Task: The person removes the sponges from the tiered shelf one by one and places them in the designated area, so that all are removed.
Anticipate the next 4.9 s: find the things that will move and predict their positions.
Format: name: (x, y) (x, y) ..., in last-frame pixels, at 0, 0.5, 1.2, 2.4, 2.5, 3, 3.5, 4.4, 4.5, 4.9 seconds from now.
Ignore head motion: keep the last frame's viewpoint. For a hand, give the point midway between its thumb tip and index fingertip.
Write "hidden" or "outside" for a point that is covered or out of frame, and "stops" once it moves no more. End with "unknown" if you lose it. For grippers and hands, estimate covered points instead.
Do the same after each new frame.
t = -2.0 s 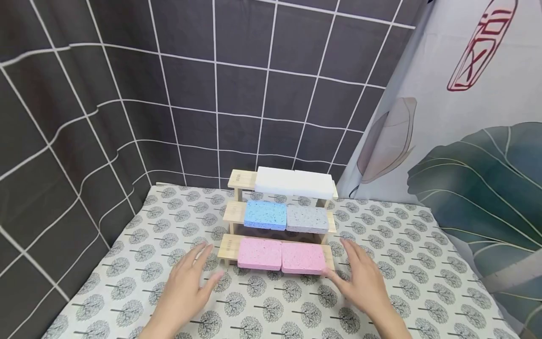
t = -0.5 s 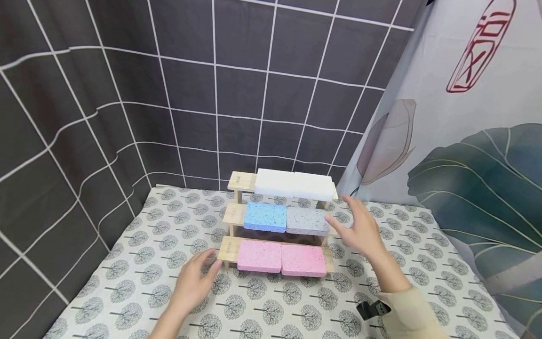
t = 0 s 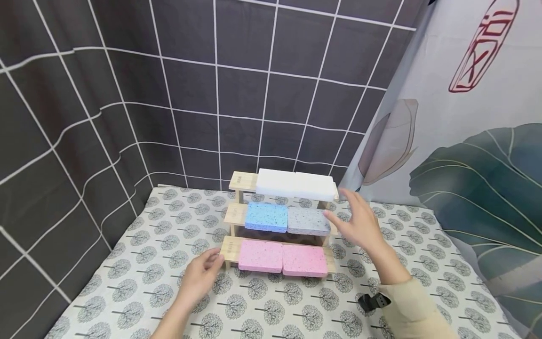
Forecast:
white sponge: (315, 186) (315, 186) (315, 186) (326, 185) (329, 186) (348, 192) (365, 200) (361, 231) (359, 234) (356, 238)
right hand: (336, 199) (336, 192) (333, 184) (338, 185) (341, 186) (360, 192) (376, 201) (371, 232) (368, 234) (363, 239)

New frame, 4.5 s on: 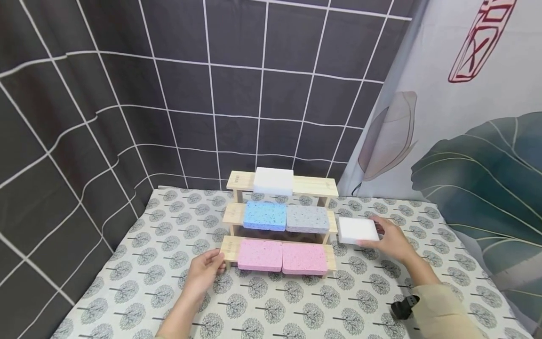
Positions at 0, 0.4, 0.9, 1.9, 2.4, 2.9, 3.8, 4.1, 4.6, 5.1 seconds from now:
white sponge: (357, 231) (355, 235) (354, 235) (344, 233) stops
white sponge: (274, 181) (274, 181) (274, 181) (274, 181) (274, 181) (274, 181) (273, 180) (274, 181) (278, 178) (295, 180)
right hand: (369, 230) (364, 236) (364, 238) (358, 192) (340, 183) (314, 177) (291, 177) (289, 179) (292, 178) (308, 180)

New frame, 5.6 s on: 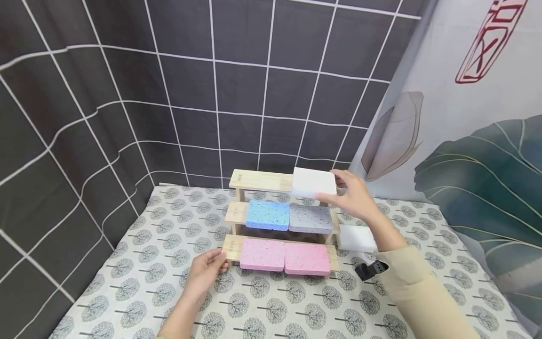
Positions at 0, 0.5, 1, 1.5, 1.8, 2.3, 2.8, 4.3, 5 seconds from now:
white sponge: (314, 183) (329, 187) (342, 192) (357, 194) (366, 197) (378, 208) (388, 223) (395, 239) (403, 240)
right hand: (327, 184) (342, 188) (356, 192) (370, 193) (381, 199) (392, 210) (399, 225) (414, 237) (403, 215)

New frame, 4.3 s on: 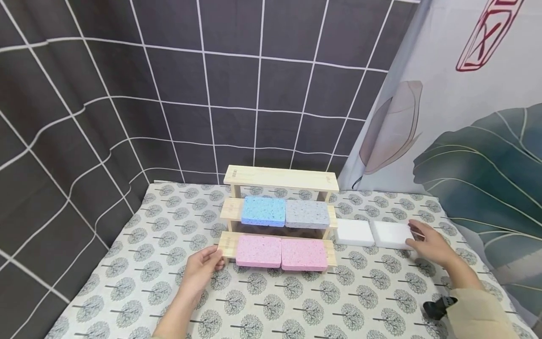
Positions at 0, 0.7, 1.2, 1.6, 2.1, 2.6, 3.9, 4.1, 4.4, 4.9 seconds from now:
gray sponge: (307, 214) (307, 214) (307, 214) (307, 214) (307, 214) (307, 214) (323, 217) (333, 221) (347, 226) (361, 234)
right hand: (413, 231) (402, 209) (381, 205) (361, 206) (342, 211) (328, 213) (338, 219) (347, 221) (360, 228) (377, 236)

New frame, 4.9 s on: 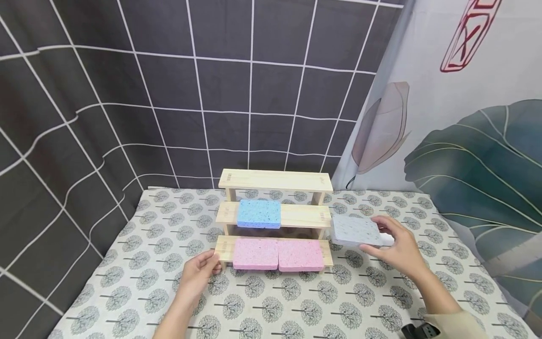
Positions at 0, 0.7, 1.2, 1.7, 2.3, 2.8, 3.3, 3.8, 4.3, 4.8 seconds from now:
gray sponge: (356, 232) (360, 247) (358, 260) (353, 263) stops
right hand: (371, 234) (374, 249) (371, 259) (368, 238) (346, 219) (326, 215) (303, 212) (282, 211) (272, 212) (278, 215)

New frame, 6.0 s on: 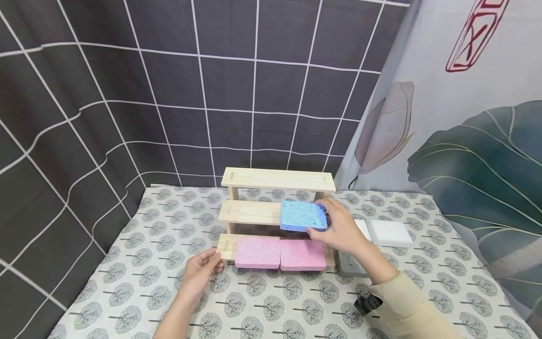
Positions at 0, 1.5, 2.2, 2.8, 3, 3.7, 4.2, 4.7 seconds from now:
blue sponge: (303, 216) (331, 224) (357, 228) (380, 236) (388, 239) (406, 256) (404, 262) (402, 263)
right hand: (314, 218) (343, 226) (370, 230) (395, 240) (403, 244) (420, 261) (419, 265) (419, 260)

